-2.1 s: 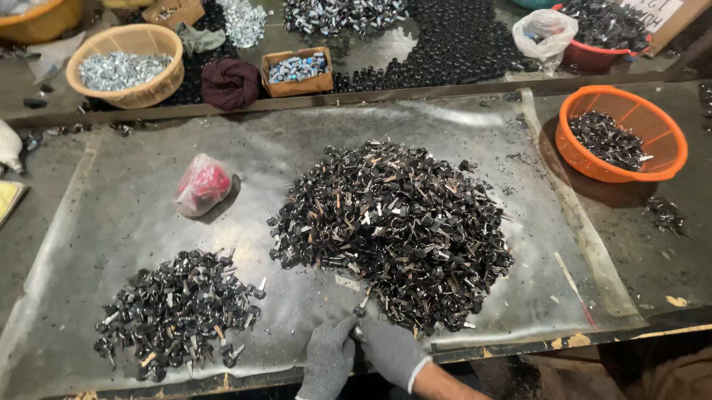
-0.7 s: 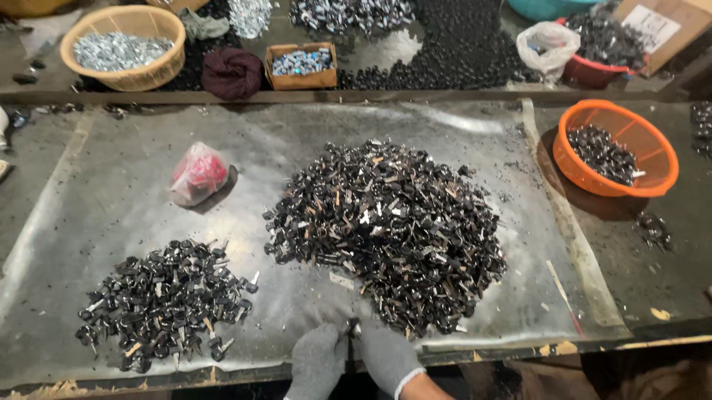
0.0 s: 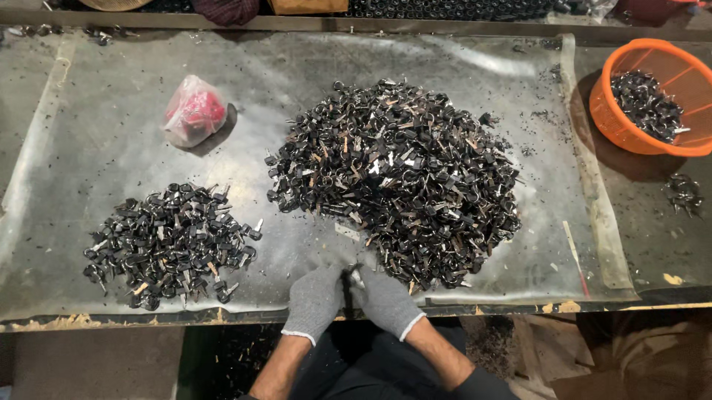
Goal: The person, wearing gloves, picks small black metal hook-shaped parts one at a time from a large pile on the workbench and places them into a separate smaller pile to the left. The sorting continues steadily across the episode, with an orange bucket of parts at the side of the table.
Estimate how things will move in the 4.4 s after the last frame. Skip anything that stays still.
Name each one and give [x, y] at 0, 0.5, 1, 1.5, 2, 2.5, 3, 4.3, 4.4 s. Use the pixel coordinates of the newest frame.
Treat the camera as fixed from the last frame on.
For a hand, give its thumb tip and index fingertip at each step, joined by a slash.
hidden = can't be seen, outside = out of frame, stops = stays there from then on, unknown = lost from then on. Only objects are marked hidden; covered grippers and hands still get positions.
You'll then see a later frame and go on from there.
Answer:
left hand: [339, 281]/[337, 276] [347, 281]/[338, 254] [352, 284]/[343, 267] [344, 285]/[345, 277] [346, 284]/[341, 267] [340, 283]/[339, 273] [345, 287]/[343, 282] stops
right hand: [353, 293]/[362, 280] [364, 305]/[367, 289] [369, 304]/[376, 286] [359, 294]/[363, 279] [370, 291]/[370, 282] [359, 289]/[368, 265] [356, 291]/[360, 275] [364, 289]/[367, 282] [353, 302]/[358, 287]

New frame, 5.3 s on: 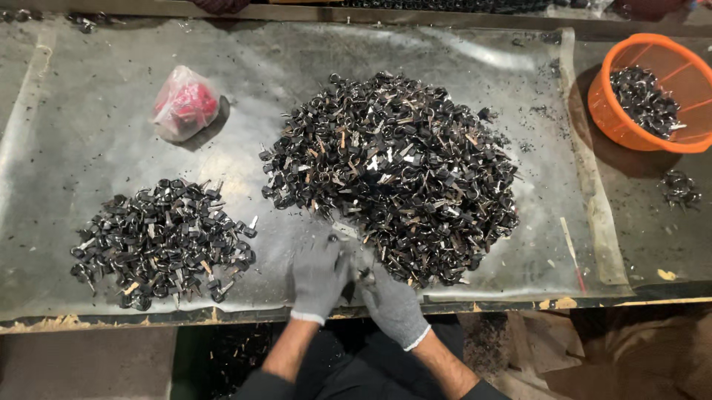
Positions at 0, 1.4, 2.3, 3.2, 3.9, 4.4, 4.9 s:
black-headed metal keys: [359, 276] [346, 302] [347, 273] [356, 267] [350, 275] [352, 272] [352, 264]
left hand: [348, 251]/[341, 245] [335, 288]/[333, 272] [342, 275]/[339, 262] [344, 288]/[350, 283] [342, 283]/[342, 273] [339, 283]/[343, 279] [336, 283]/[341, 274]
right hand: [364, 291]/[373, 263] [350, 307]/[351, 285] [353, 287]/[358, 268] [365, 286]/[364, 268] [353, 291]/[362, 284] [370, 288]/[372, 275] [360, 282]/[365, 264]

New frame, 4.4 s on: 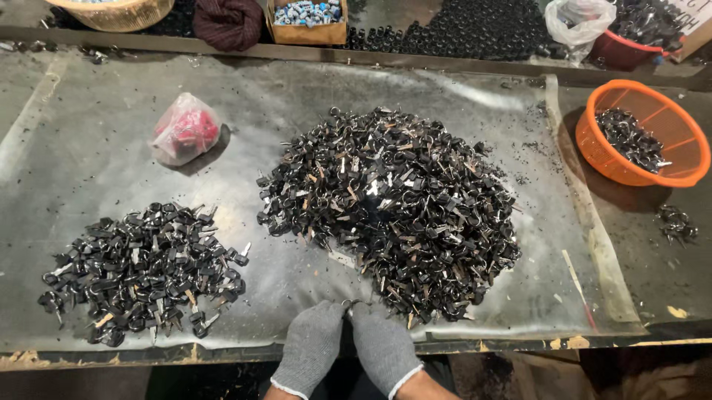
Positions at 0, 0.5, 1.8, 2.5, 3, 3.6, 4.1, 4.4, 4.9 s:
black-headed metal keys: [347, 308] [348, 299] [348, 299] [348, 294] [350, 294] [353, 303] [350, 301] [352, 302] [353, 320]
left hand: [334, 320]/[338, 316] [330, 320]/[336, 310] [335, 316]/[335, 305] [332, 314]/[335, 297] [330, 323]/[341, 296] [333, 320]/[331, 310] [339, 319]/[336, 315] [339, 319]/[333, 315] [347, 311]/[361, 303]
right hand: [366, 326]/[369, 312] [356, 319]/[361, 299] [356, 322]/[359, 308] [355, 320]/[361, 313] [353, 325]/[357, 317] [356, 329]/[360, 317] [364, 317]/[365, 310] stops

